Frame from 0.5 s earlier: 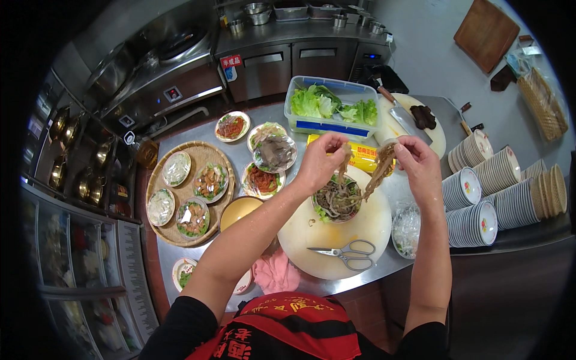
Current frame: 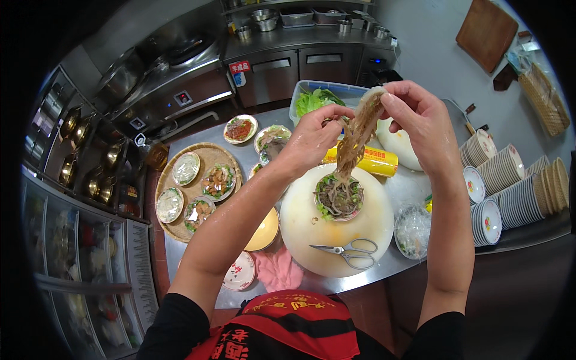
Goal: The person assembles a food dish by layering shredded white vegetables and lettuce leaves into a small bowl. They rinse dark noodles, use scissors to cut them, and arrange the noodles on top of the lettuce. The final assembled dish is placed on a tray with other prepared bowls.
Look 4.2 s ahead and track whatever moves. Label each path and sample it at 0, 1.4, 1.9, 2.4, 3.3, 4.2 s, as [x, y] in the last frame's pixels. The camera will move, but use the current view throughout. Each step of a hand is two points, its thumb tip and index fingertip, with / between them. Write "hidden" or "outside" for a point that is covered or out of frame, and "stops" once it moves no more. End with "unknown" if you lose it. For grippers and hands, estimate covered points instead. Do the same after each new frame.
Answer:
grey-handled kitchen scissors: [347, 251] [347, 251] [348, 256] [366, 282] [332, 265] [377, 239]
bunch of brown noodle-like strips: [357, 137] [330, 238] stops
small strand of brown noodle-like strips: hidden [360, 188] [294, 234] [309, 224] [305, 232] [346, 208]
left hand: [343, 127]/[352, 120] [338, 204]/[339, 208] [311, 222]/[309, 225] [300, 222]/[297, 220] [301, 233]/[301, 229] [348, 203]/[344, 198]
right hand: [386, 98]/[379, 100] [386, 166]/[384, 169] [360, 257]/[353, 246] [365, 295]/[359, 279] [329, 264]/[321, 272] [352, 207]/[355, 197]

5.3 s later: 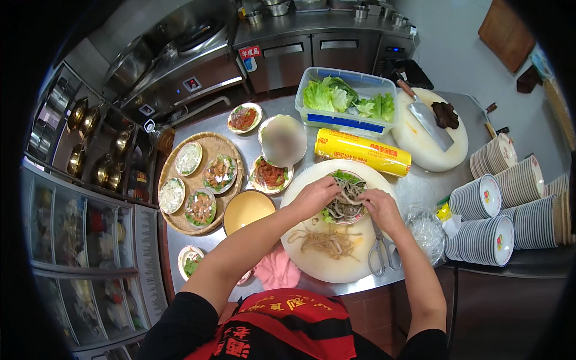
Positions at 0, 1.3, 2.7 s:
left hand: [335, 197]/[340, 190] [340, 211]/[339, 213] [335, 198]/[333, 200]
right hand: [366, 202]/[363, 194] [336, 229]/[342, 218] [353, 210]/[354, 211]

